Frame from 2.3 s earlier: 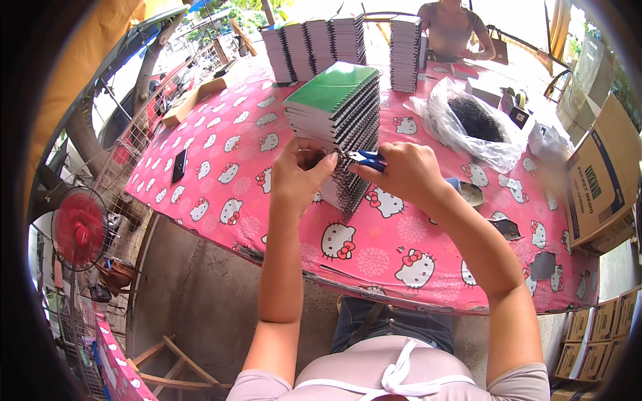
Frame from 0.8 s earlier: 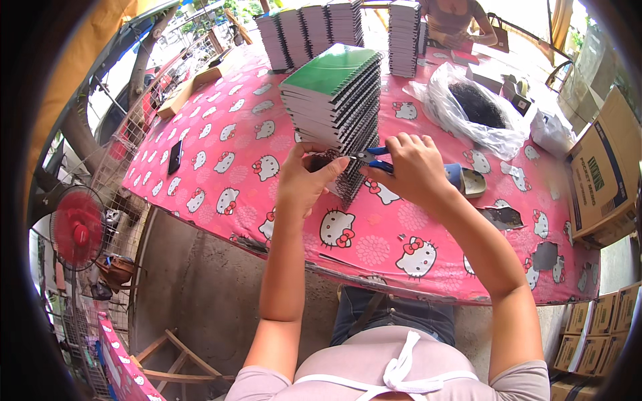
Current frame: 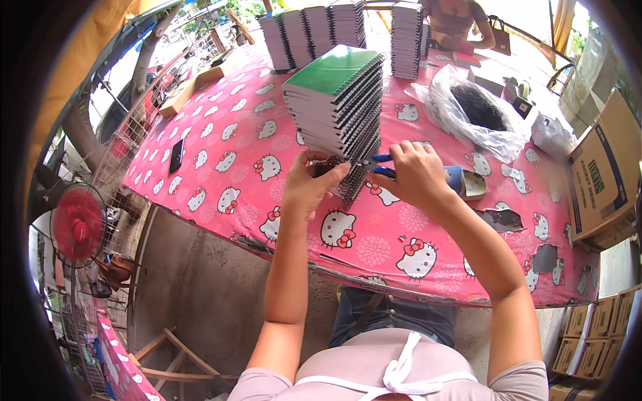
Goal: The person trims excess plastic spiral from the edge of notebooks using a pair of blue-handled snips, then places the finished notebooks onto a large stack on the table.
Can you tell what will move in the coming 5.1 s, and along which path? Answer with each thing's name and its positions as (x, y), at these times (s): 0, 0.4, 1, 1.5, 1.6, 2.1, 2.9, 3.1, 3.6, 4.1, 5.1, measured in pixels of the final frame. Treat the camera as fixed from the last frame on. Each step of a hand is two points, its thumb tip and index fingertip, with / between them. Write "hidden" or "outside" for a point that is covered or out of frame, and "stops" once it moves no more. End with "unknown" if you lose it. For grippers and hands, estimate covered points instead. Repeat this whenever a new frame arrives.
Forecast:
blue-handled snips: (377, 165) (377, 169) (373, 181) (378, 186) (374, 182) (369, 188) (371, 193) (383, 193) (369, 195) (369, 200) (410, 205)
bunch of black spiral offcuts: (324, 169) (326, 173) (319, 178) (321, 181) (325, 182) (325, 186) (327, 191) (329, 192) (332, 197) (332, 201) (348, 221)
left hand: (341, 165)/(325, 157) (343, 170)/(327, 162) (341, 177)/(326, 167) (342, 182)/(326, 169) (343, 182)/(328, 170) (342, 186)/(327, 175) (344, 193)/(328, 182) (346, 195)/(329, 184) (346, 200)/(328, 188) (347, 204)/(328, 192) (363, 228)/(349, 203)
right hand: (366, 171)/(394, 157) (368, 178)/(394, 165) (368, 189)/(393, 184) (369, 196)/(394, 185) (364, 185)/(388, 173) (362, 197)/(386, 189) (364, 203)/(387, 193) (371, 198)/(394, 187) (364, 202)/(386, 192) (366, 211)/(386, 201) (401, 214)/(422, 207)

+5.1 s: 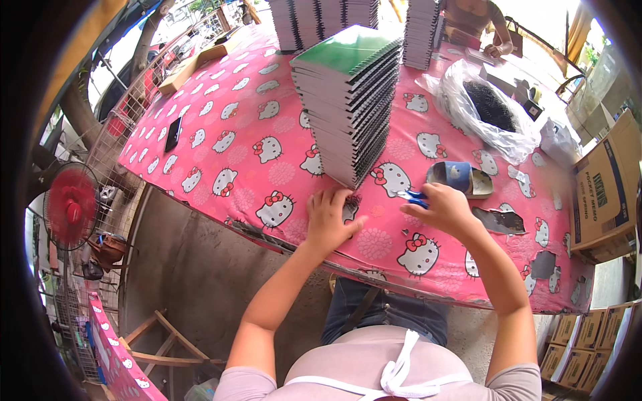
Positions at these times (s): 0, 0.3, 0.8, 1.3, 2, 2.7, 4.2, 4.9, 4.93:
blue-handled snips: (415, 198) (483, 201) (516, 207) (515, 207) (396, 119) (404, 125) (386, 129) stops
bunch of black spiral offcuts: (349, 210) (395, 210) (438, 140) hidden hidden hidden hidden hidden hidden
left hand: (365, 219)/(352, 191) (405, 232)/(404, 201) (438, 116)/(448, 127) (522, 134)/(507, 120) (404, 66)/(400, 35) (393, 71)/(402, 35) (413, 55)/(369, 90) (415, 62)/(372, 89) (416, 63)/(372, 89)
right hand: (406, 207)/(427, 201) (478, 202)/(473, 201) (536, 198)/(515, 194) (536, 198)/(513, 194) (385, 132)/(398, 102) (399, 132)/(399, 123) (378, 140)/(387, 120) (377, 146)/(388, 117) (376, 147)/(387, 117)

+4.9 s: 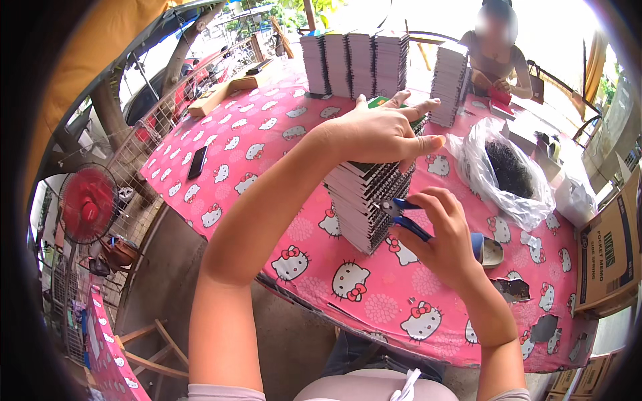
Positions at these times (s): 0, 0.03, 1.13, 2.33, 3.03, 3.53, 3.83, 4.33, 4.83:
blue-handled snips: (403, 213) (402, 210) (399, 224) (397, 212) (394, 221) (396, 227) (399, 217) (401, 224) (394, 228)
left hand: (441, 148)/(396, 165) (442, 149)/(396, 165) (434, 145)/(395, 159) (429, 142)/(394, 157) (432, 150)/(397, 157) (430, 151)/(395, 158) (423, 146)/(392, 153) (417, 149)/(387, 152) (414, 157)/(388, 154)
right hand: (394, 228)/(409, 200) (393, 229)/(407, 200) (404, 207)/(397, 224) (390, 225)/(407, 198) (394, 217)/(393, 223) (397, 212)/(398, 225) (394, 228)/(410, 200) (393, 235)/(407, 209) (388, 230)/(392, 227)

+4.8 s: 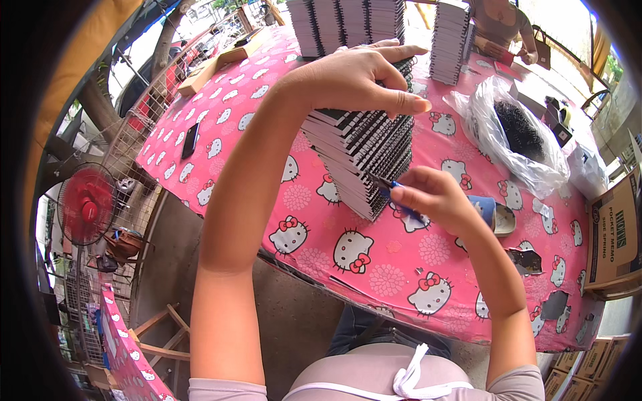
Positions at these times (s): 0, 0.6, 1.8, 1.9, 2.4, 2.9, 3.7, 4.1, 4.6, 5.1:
blue-handled snips: (397, 192) (404, 193) (405, 196) (399, 190) (406, 199) (408, 195) (401, 201) (404, 205) (400, 214) (402, 217)
left hand: (417, 109)/(386, 108) (418, 109)/(387, 107) (411, 103)/(382, 104) (410, 100)/(382, 103) (412, 103)/(385, 103) (417, 106)/(389, 105) (414, 103)/(385, 100) (409, 100)/(386, 104) (405, 98)/(382, 103) (418, 103)/(383, 106)
right hand: (391, 194)/(396, 191) (394, 204)/(405, 180) (401, 212)/(411, 182) (397, 200)/(410, 174) (402, 214)/(413, 185) (399, 202)/(406, 192) (394, 213)/(404, 187) (397, 219)/(407, 191) (395, 212)/(401, 213) (395, 203)/(400, 212)

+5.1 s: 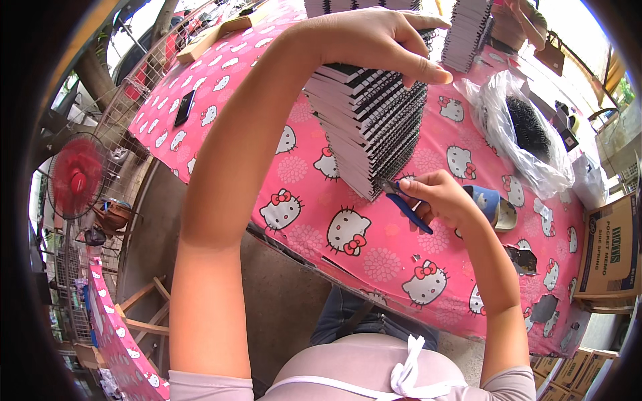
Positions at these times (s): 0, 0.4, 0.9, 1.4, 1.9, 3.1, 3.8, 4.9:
blue-handled snips: (403, 200) (398, 191) (404, 197) (405, 199) (404, 211) (398, 201) (401, 200) (404, 216)
left hand: (441, 79)/(400, 78) (443, 82)/(395, 79) (445, 81)/(399, 81) (443, 79)/(401, 80) (442, 83)/(411, 83) (442, 81)/(404, 82) (446, 82)/(405, 83) (437, 95)/(405, 85)
right hand: (398, 184)/(401, 195) (397, 200)/(409, 176) (399, 208)/(414, 182) (398, 212)/(409, 186) (395, 200)/(405, 200) (399, 212)/(406, 187) (400, 212)/(408, 187) (391, 200)/(401, 208)

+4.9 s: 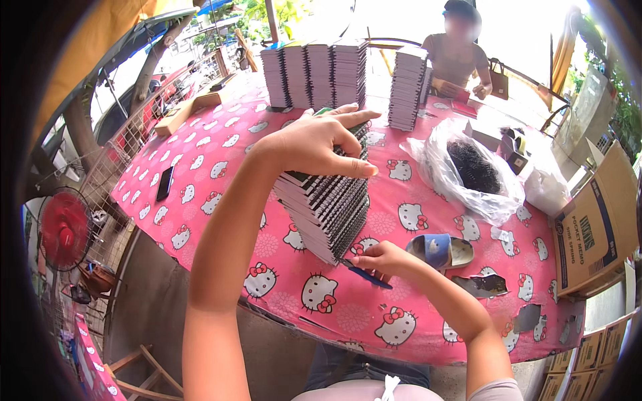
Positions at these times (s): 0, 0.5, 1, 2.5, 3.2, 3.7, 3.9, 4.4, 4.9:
blue-handled snips: (367, 274) (368, 268) (358, 266) (359, 265) (363, 270) (379, 294) stops
stack of green spiral notebooks: (326, 195) (326, 195) (326, 195) (326, 195) (326, 195) (326, 195) (338, 188) stops
left hand: (368, 175)/(345, 169) (371, 171)/(356, 161) (368, 163)/(349, 166) (371, 163)/(353, 167) (374, 174)/(363, 159) (250, 166)/(268, 161) (302, 207)/(320, 212) (314, 219)/(329, 225) (325, 255)/(324, 255)
right hand: (353, 262)/(364, 267) (370, 277)/(373, 259) (359, 275)/(363, 253) (366, 273)/(366, 253) (359, 270)/(371, 261) (370, 252)/(370, 247) (366, 230)/(352, 235) (371, 209)/(350, 225) (374, 187)/(353, 194)

